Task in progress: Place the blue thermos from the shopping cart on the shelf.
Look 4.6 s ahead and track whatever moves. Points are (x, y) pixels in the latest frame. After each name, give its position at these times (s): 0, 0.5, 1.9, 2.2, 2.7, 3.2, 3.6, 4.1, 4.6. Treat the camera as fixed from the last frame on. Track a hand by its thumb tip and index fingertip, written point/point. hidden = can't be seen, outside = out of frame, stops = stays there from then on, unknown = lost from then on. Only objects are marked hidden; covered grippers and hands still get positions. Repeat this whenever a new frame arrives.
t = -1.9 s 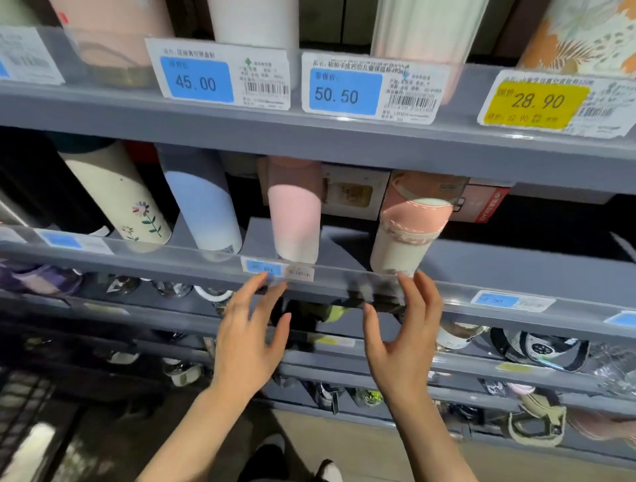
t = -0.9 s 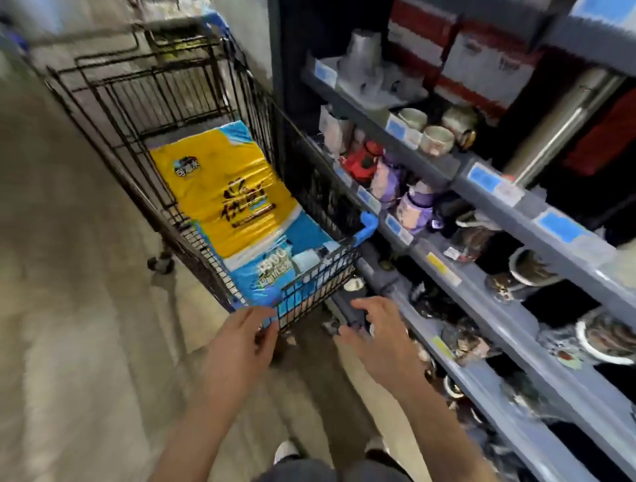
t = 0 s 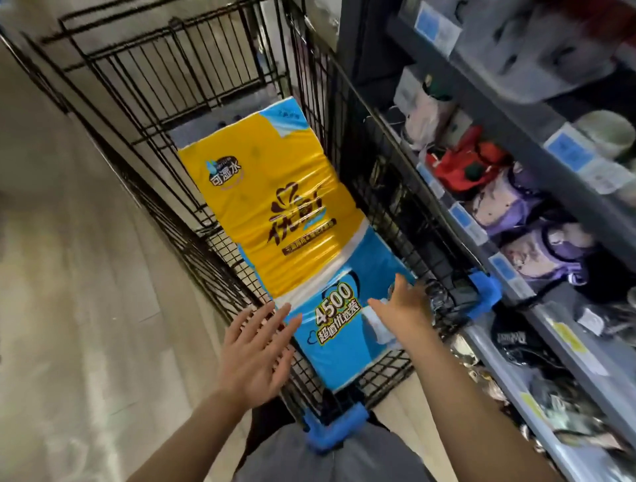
light blue thermos with silver cap: (386, 322) (391, 297) (342, 296) (342, 299) outside hidden hidden hidden hidden
left hand: (290, 341)/(297, 312) (294, 348)/(303, 328) (293, 358)/(305, 337) (291, 363)/(304, 342) (445, 454)/(447, 412) outside unknown
right hand: (370, 295)/(398, 275) (367, 306)/(386, 277) (336, 321)/(354, 279) (329, 319)/(366, 281) outside unknown

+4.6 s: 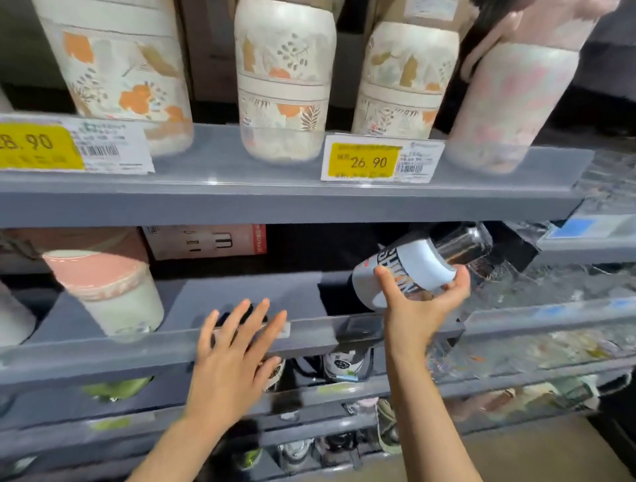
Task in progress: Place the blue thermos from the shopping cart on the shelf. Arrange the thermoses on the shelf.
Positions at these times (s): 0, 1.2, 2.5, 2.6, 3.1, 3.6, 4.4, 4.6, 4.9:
light blue thermos with silver cap: (417, 266) (382, 256) (412, 270) stops
coral and cream multicolored thermos: (105, 280) (105, 280) (110, 275) (117, 275) (235, 270) (259, 269) (270, 270) stops
left hand: (273, 354)/(275, 308) (275, 349)/(275, 311) (90, 366)/(76, 325) (88, 365)/(76, 325) (94, 367)/(76, 324) (89, 367)/(70, 324) (92, 368)/(74, 324) (90, 366)/(76, 325) (80, 372)/(70, 324)
right hand: (380, 267)/(454, 260) (355, 280)/(416, 245) (62, 299)/(123, 245) (70, 296)/(131, 246) (190, 278)/(267, 240) (215, 281)/(291, 241) (214, 307)/(288, 273) (171, 331)/(229, 291) (100, 338)/(155, 292)

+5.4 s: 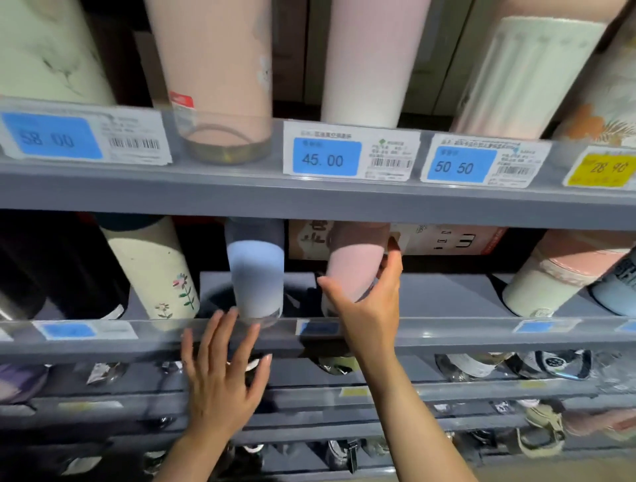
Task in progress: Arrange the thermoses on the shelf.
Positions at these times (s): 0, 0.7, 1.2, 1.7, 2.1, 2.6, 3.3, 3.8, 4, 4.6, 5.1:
pink gradient thermos: (354, 265) (437, 267) (459, 264) (448, 275) stops
blue gradient thermos: (255, 269) (255, 269) (255, 269) (255, 269) (255, 269) (297, 264) (353, 264) (352, 265) stops
cream floral thermos with dark lid: (152, 266) (152, 266) (152, 266) (152, 266) (152, 266) (152, 266) (152, 266) (152, 266) (152, 266) (152, 266) (188, 263)
left hand: (266, 349)/(253, 313) (271, 352)/(258, 313) (272, 355)/(257, 313) (272, 352)/(256, 313) (259, 352)/(251, 321) (268, 352)/(259, 313) (272, 356)/(259, 317) (269, 356)/(259, 317) (265, 359)/(257, 317) (118, 367)/(93, 331) (57, 358)/(39, 312)
right hand: (319, 280)/(382, 245) (398, 272)/(476, 247) (426, 268)/(488, 245) (416, 286)/(490, 268) (224, 288)/(284, 233) (266, 274)/(330, 237) (327, 269)/(384, 238) (325, 283)/(388, 237) (326, 291)/(373, 245) (176, 297)/(217, 247) (148, 266)/(218, 232)

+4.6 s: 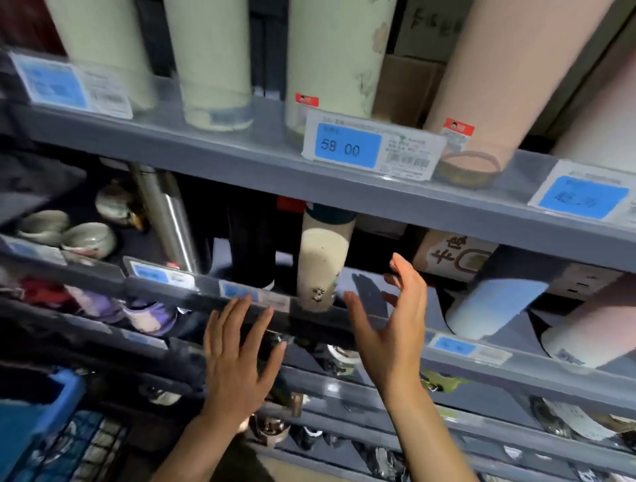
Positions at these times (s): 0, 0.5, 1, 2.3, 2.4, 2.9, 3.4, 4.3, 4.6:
cream floral thermos with dark lid: (323, 256) (347, 258) (396, 269) (397, 273) (397, 273) (397, 273) (397, 273) hidden hidden
black thermos: (252, 241) (252, 241) (252, 241) (262, 238) (262, 237) (243, 232) (243, 232) hidden hidden
left hand: (282, 336)/(268, 300) (229, 314)/(223, 273) (235, 314)/(223, 273) (233, 317)/(225, 280) (234, 320)/(226, 280) (230, 323)/(220, 275) (160, 277)/(171, 229) unknown
right hand: (349, 289)/(395, 253) (321, 255)/(386, 237) (372, 264)/(438, 250) (260, 252)/(312, 221) (260, 252)/(314, 224) (284, 304)/(318, 273) (205, 243)/(216, 230) unknown

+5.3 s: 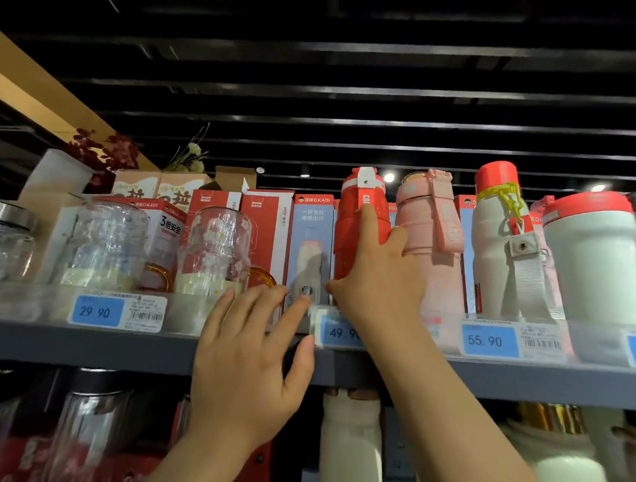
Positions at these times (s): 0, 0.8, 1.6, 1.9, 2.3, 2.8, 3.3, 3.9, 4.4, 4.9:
right hand: (334, 270)/(371, 201) (309, 277)/(360, 207) (330, 276)/(370, 209) (316, 279)/(368, 216) (321, 273)/(365, 217) (323, 271)/(366, 216) (326, 272)/(368, 210) (329, 276)/(366, 214) (395, 276)/(440, 215) (409, 279)/(436, 208)

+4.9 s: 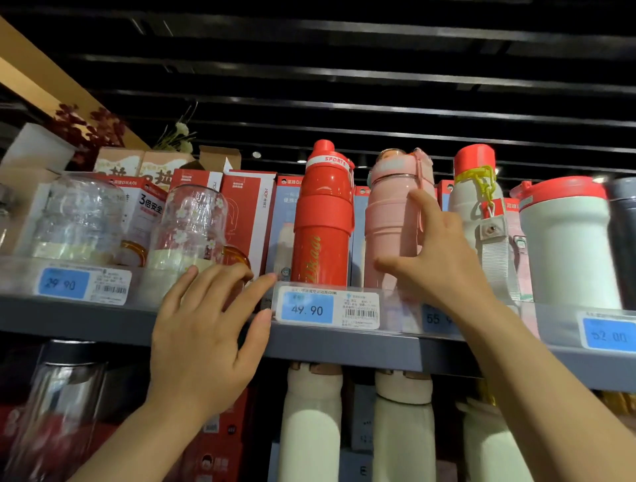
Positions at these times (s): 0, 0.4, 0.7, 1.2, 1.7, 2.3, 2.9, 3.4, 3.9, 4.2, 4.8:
pink sports thermos with strap: (396, 224) (402, 226) (402, 229) (404, 229) (407, 228) (409, 227) (406, 221) (405, 217) (405, 219) (404, 219) (413, 223)
left hand: (258, 302)/(262, 276) (258, 303)/(258, 273) (258, 303)/(259, 271) (258, 302)/(254, 274) (257, 301)/(254, 271) (255, 302)/(254, 271) (266, 304)/(264, 269) (350, 323)/(343, 284) stops
right hand: (377, 259)/(408, 190) (363, 265)/(418, 196) (378, 265)/(419, 196) (380, 265)/(426, 199) (382, 265)/(421, 197) (377, 265)/(426, 193) (373, 267)/(430, 195) (372, 269)/(434, 194) (381, 269)/(432, 194) (386, 267)/(431, 195) (417, 256)/(460, 201)

